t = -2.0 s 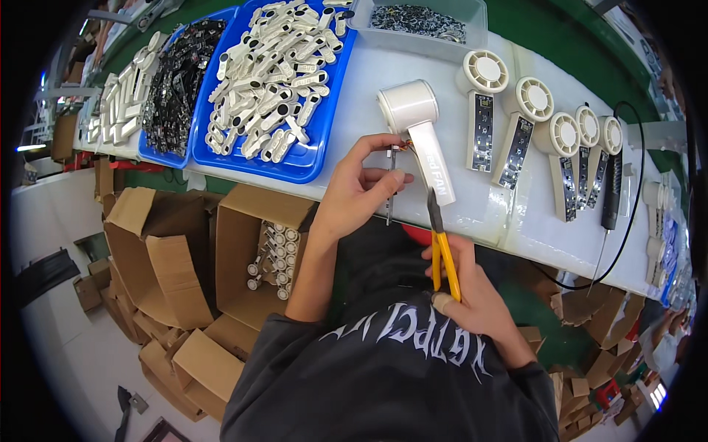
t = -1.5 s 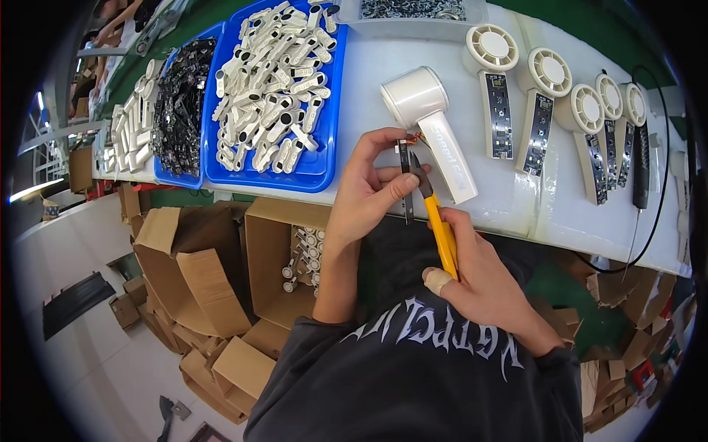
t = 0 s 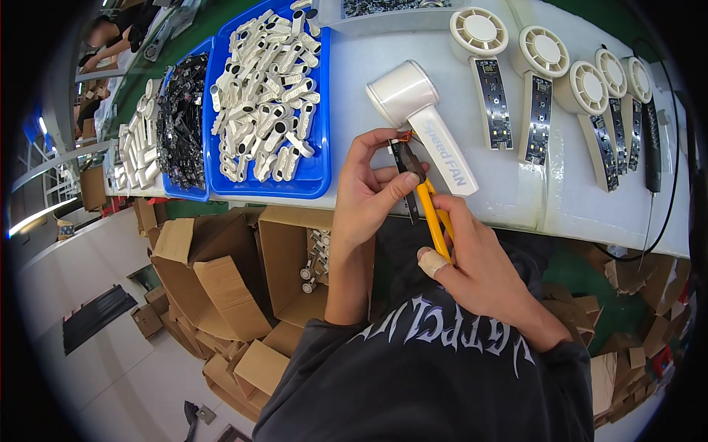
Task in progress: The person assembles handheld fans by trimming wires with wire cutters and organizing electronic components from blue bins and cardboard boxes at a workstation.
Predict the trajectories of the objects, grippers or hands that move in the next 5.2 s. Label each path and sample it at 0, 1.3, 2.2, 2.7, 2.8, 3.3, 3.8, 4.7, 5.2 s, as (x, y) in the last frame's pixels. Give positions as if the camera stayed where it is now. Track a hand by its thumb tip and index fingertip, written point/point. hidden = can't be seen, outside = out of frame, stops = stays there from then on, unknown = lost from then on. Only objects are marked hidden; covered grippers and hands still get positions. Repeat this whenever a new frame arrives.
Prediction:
right hand: (426, 258)/(436, 209) (434, 259)/(429, 184) (440, 262)/(432, 188) (437, 264)/(428, 187) (437, 263)/(428, 189) (450, 261)/(432, 187) (450, 267)/(433, 184) (446, 279)/(428, 205) (430, 271)/(425, 210)

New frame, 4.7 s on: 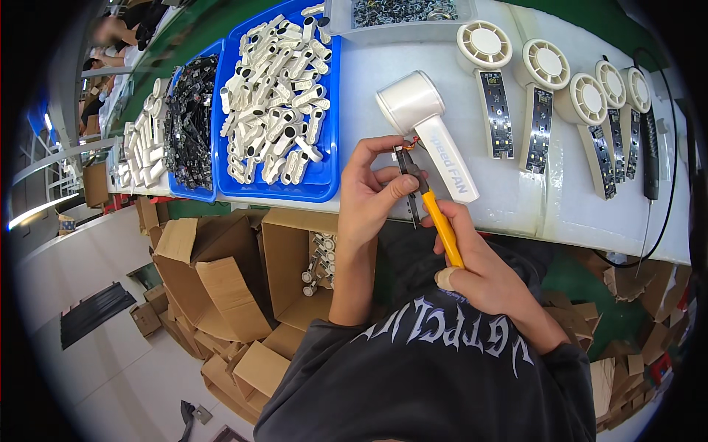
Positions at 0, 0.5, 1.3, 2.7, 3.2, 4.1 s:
yellow-handled wire cutters: (429, 199) (423, 200) (426, 201) (441, 197) (542, 190) (538, 168)
narrow black circuit board: (408, 188) (404, 190) (405, 190) (403, 184) (344, 170) hidden
left hand: (417, 184)/(397, 140) (409, 178)/(399, 143) (409, 178)/(397, 143) (400, 162)/(404, 138) (350, 156)/(354, 133) (283, 101)/(287, 83)
right hand: (448, 282)/(431, 211) (433, 274)/(429, 216) (434, 273)/(431, 218) (467, 273)/(434, 218) (549, 289)/(522, 230) (541, 252)/(523, 191)

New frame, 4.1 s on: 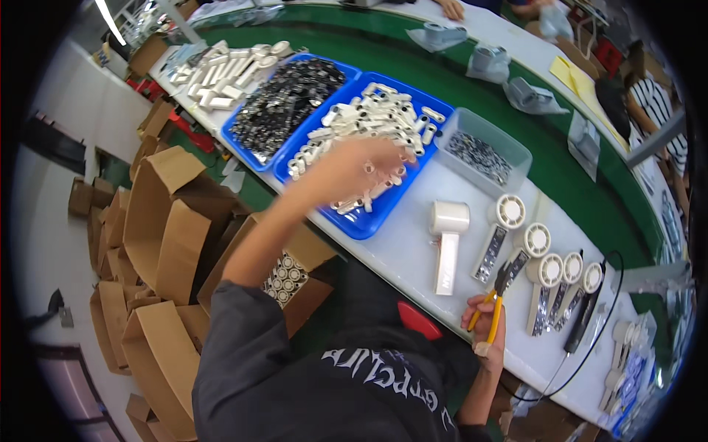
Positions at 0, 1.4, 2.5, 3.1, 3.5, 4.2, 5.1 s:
yellow-handled wire cutters: (496, 296) (512, 299) (484, 296) (480, 298) (455, 317) (446, 296) (445, 297)
white handheld fan: (500, 230) (476, 247) stops
narrow black circuit board: (491, 253) (467, 262) (445, 279) stops
left hand: (389, 163)/(399, 154) (457, 316)/(470, 276) (438, 295)/(449, 258) (441, 299)/(447, 261) (442, 293)/(441, 253) (442, 289)/(441, 251) (439, 283)/(443, 251)
right hand: (473, 350)/(478, 307) (479, 348)/(493, 306) (457, 339)/(468, 296) (455, 343)/(468, 296) (443, 366)/(448, 323) (430, 336)/(445, 306) (433, 338)/(443, 311)

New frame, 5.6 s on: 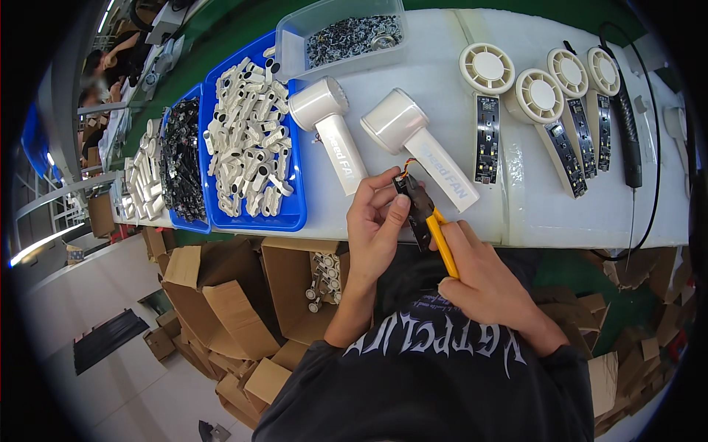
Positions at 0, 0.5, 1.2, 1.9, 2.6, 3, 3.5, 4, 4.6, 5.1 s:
left hand: (405, 199)/(396, 169) (405, 196)/(400, 167) (419, 203)/(399, 170) (407, 197)/(395, 167) stops
right hand: (449, 277)/(440, 243) (468, 271)/(439, 241) (460, 288)/(437, 246) (456, 286)/(434, 243) (449, 285)/(435, 238) (449, 288)/(436, 235) (453, 286)/(436, 241) (448, 285)/(438, 234) (462, 285)/(437, 245) (462, 284)/(434, 245)

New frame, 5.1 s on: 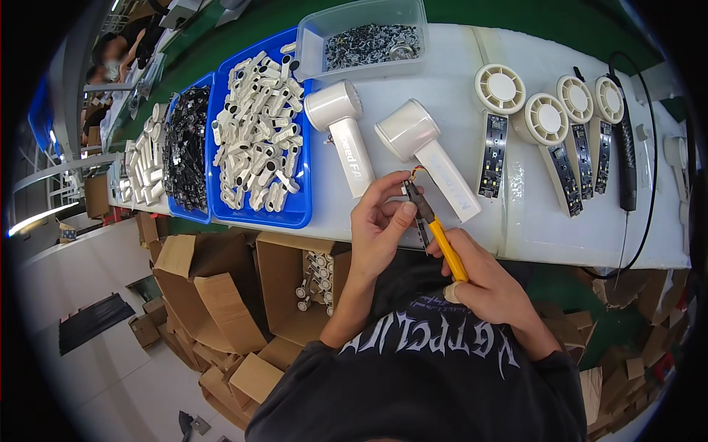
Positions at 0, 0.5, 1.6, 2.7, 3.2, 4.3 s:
right hand: (458, 292)/(434, 253) (467, 286)/(434, 254) (455, 284)/(443, 260) (466, 296)/(436, 251) (463, 287)/(445, 244) (456, 281)/(450, 245)

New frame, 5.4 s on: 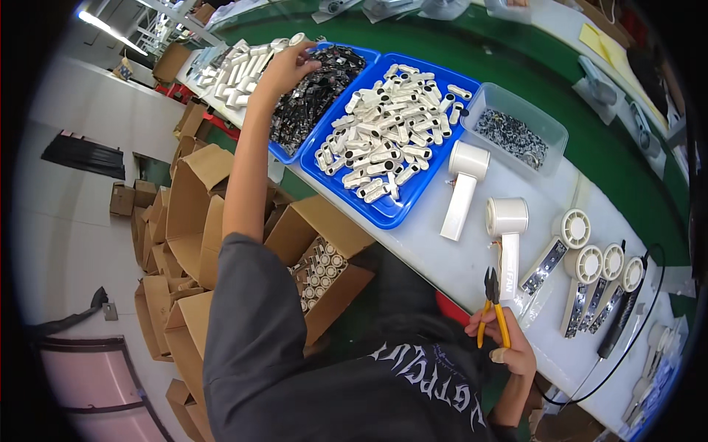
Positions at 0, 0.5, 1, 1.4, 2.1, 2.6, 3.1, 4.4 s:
yellow-handled wire cutters: (492, 306) (511, 318) (567, 324) (568, 324) (572, 313) (557, 285) stops
white handheld fan: (509, 238) (509, 238) (497, 223) (497, 191) stops
white handheld fan: (563, 244) (563, 244) (563, 244) (563, 244) (541, 275) stops
narrow black circuit board: (544, 267) (544, 267) (544, 267) (544, 267) (517, 298) (505, 290) (511, 281) (495, 294)
left hand: (316, 62)/(318, 51) (480, 221)/(499, 209) (496, 282)/(521, 260) (514, 262)/(534, 239) (499, 325)/(524, 277) (488, 315)/(517, 274) (500, 296)/(512, 262) (497, 290)/(507, 267)
right hand: (495, 365)/(485, 322) (507, 372)/(512, 325) (526, 371)/(555, 326) (527, 371)/(556, 324) (531, 368)/(558, 310) (531, 345)/(546, 287) (530, 347)/(546, 287) (523, 353)/(541, 292)

